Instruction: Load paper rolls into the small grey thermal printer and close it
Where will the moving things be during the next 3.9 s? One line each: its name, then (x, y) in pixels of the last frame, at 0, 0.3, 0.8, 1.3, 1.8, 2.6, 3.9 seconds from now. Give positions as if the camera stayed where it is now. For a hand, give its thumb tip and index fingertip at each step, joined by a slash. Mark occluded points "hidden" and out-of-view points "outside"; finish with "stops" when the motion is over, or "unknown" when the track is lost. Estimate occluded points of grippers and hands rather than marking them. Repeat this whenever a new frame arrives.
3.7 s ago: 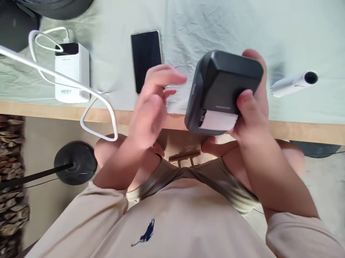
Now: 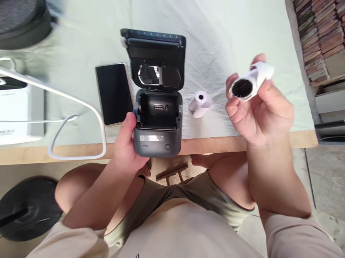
small grey thermal printer: (158, 120) (159, 122) (163, 124) (159, 129) (161, 127) (162, 130) (168, 137)
thin paper roll with wide black core: (251, 81) (242, 91) (207, 101) (167, 128) (161, 134) (162, 151) (178, 132)
right hand: (259, 81)/(256, 60) (251, 91)/(237, 66) unknown

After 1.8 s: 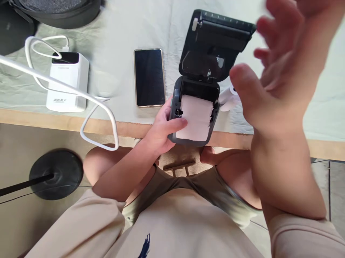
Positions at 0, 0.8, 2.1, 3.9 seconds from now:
small grey thermal printer: (194, 111) (196, 114) (201, 120) (198, 113)
thin paper roll with wide black core: (195, 117) (193, 134) (207, 120) hidden
left hand: (194, 118)/(188, 101) (182, 95)/(201, 100) (194, 114)/(198, 105) (188, 108)/(192, 103)
right hand: (218, 84)/(222, 47) (201, 111)/(196, 91) (215, 118)/(204, 104) unknown

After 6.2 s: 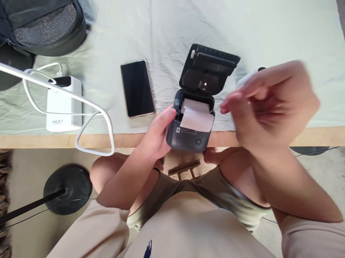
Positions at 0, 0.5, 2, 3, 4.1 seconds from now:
small grey thermal printer: (192, 120) (190, 123) (187, 118) (183, 120) (188, 116)
thin paper roll with wide black core: (251, 77) (251, 77) (268, 73) (188, 117) (185, 139)
white paper roll with narrow core: (197, 115) (197, 123) (218, 97) stops
left hand: (179, 101)/(183, 111) (188, 114)/(187, 108) (175, 102)/(180, 109) (179, 109)/(181, 105) (177, 112)/(182, 109)
right hand: (228, 93)/(231, 105) (204, 122)/(194, 110) (269, 70)/(260, 62) (193, 126)/(190, 134) (182, 126)/(188, 87)

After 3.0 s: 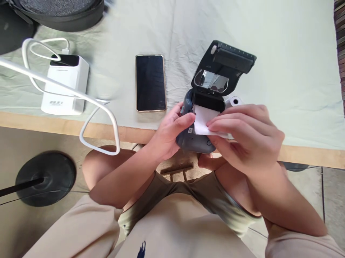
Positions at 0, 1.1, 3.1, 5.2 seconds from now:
thin paper roll with wide black core: (208, 120) (202, 143) (307, 96) (296, 100)
white paper roll with narrow core: (233, 102) (233, 102) (233, 102) (246, 91)
left hand: (202, 110)/(197, 106) (198, 112)/(198, 111) (188, 102)/(199, 111) unknown
right hand: (209, 129)/(206, 137) (198, 128)/(207, 89) (265, 99)/(265, 80) (230, 98)/(248, 77)

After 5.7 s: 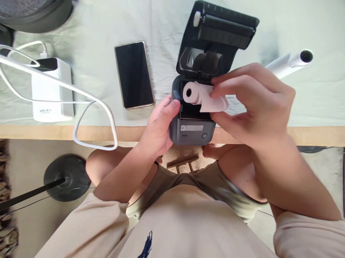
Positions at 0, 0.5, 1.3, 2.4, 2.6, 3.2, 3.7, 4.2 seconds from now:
white paper roll with narrow core: (204, 96) (200, 104) (195, 133) (190, 134) (192, 133) (200, 117) (299, 63) (243, 81)
left hand: (181, 94)/(185, 101) (185, 95)/(188, 102) (196, 132)/(184, 94) (170, 90)/(177, 100) (171, 90)/(179, 100) (192, 102)/(195, 102) (171, 85)/(189, 95) (169, 83)/(188, 94)
right hand: (210, 105)/(205, 106) (210, 107)/(208, 114) (243, 83)/(235, 51) (202, 125)/(195, 82) (204, 128)/(208, 80) (207, 116)/(197, 104) (275, 74)/(286, 48) (243, 87)/(257, 73)

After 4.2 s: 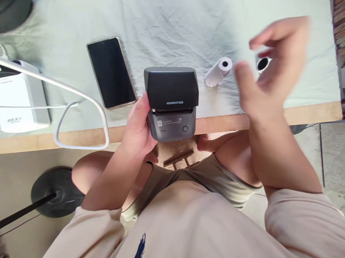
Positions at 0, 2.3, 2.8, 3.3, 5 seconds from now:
thin paper roll with wide black core: (263, 65) (172, 111) (173, 130) (173, 131) (293, 23)
left hand: (146, 77)/(167, 88) (174, 107)/(166, 96) (166, 107)/(162, 87) (140, 88)/(160, 82) (158, 94)/(166, 89)
right hand: (219, 76)/(229, 60) (183, 115)/(179, 114) (193, 91)/(186, 67) (174, 105)/(170, 71) (276, 28)/(277, 10)

